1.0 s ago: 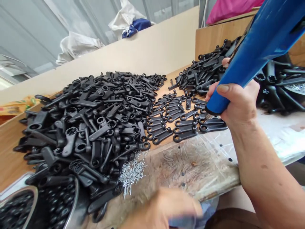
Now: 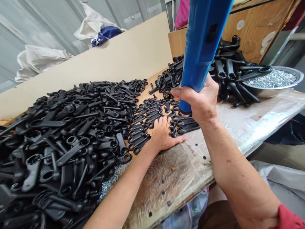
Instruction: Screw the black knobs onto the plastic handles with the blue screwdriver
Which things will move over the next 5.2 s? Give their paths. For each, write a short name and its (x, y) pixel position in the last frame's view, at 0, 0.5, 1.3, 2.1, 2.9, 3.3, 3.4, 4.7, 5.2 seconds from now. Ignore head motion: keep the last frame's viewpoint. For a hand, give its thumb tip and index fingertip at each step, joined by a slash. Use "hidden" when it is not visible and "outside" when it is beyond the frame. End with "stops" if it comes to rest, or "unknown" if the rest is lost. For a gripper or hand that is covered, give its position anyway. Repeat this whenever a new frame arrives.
blue electric screwdriver: (203, 45) (196, 49) (197, 49) (194, 52) (199, 43) (199, 42) (200, 45) (192, 65) (193, 59)
bunch of three black plastic handles: (166, 130) (166, 130) (170, 127) (171, 127) (172, 129) (168, 130) (168, 131) (154, 188) (146, 197)
left hand: (185, 139)/(172, 118) (184, 137)/(169, 118) (191, 135)/(176, 114) (184, 127)/(178, 117) (184, 123)/(175, 116) (182, 122)/(177, 123) (183, 122)/(178, 122) (168, 183)/(146, 163) (139, 138)/(140, 133)
right hand: (170, 87)/(184, 82) (165, 91)/(181, 84) (167, 90)/(181, 83) (166, 90)/(180, 84) (169, 86)/(183, 79) (170, 89)/(186, 78) (171, 88)/(188, 80) (167, 95)/(180, 89) (167, 95)/(180, 89)

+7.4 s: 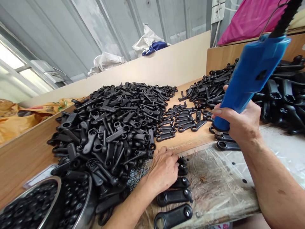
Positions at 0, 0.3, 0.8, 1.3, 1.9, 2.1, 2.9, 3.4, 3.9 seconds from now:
blue electric screwdriver: (248, 80) (246, 79) (244, 80) (217, 102) (181, 126) (182, 133) (181, 134) (168, 137) (181, 136)
bunch of three black plastic handles: (174, 197) (174, 197) (174, 197) (179, 194) (187, 185) (187, 184) (190, 186) (190, 198) (190, 197)
bunch of two black plastic handles: (180, 167) (175, 166) (175, 166) (180, 167) (187, 170) (189, 169) (191, 170) (190, 169) (189, 167)
left hand: (177, 163)/(177, 168) (176, 187)/(173, 161) outside/(168, 168) (197, 225)/(180, 161) (193, 191)/(185, 164) (187, 181)/(184, 164) (188, 181)/(188, 165) (185, 178)/(187, 163) (193, 190)/(189, 163)
right hand: (211, 109)/(221, 104) (214, 109)/(223, 106) (213, 109)/(221, 105) (202, 126)/(194, 102) (178, 123)/(180, 108) (183, 118)/(180, 110) (180, 129)/(180, 111) (164, 148)/(167, 119) (180, 134)/(180, 110)

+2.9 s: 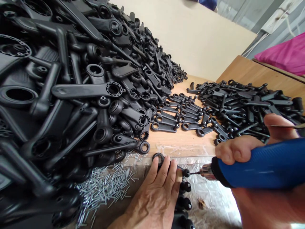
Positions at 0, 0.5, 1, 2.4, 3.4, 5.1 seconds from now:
blue electric screwdriver: (267, 165) (274, 173) outside hidden hidden hidden
bunch of three black plastic handles: (181, 204) (180, 222) (180, 220) (180, 224) (179, 222) (180, 221)
left hand: (178, 195)/(180, 172) (176, 190)/(180, 170) (182, 209)/(184, 171) outside/(185, 174) outside/(184, 172) outside/(183, 174)

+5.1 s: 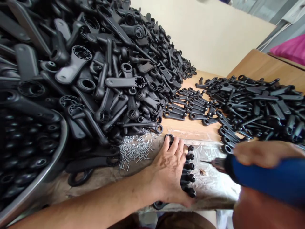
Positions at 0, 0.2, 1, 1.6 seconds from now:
blue electric screwdriver: hidden (286, 170) outside (293, 153)

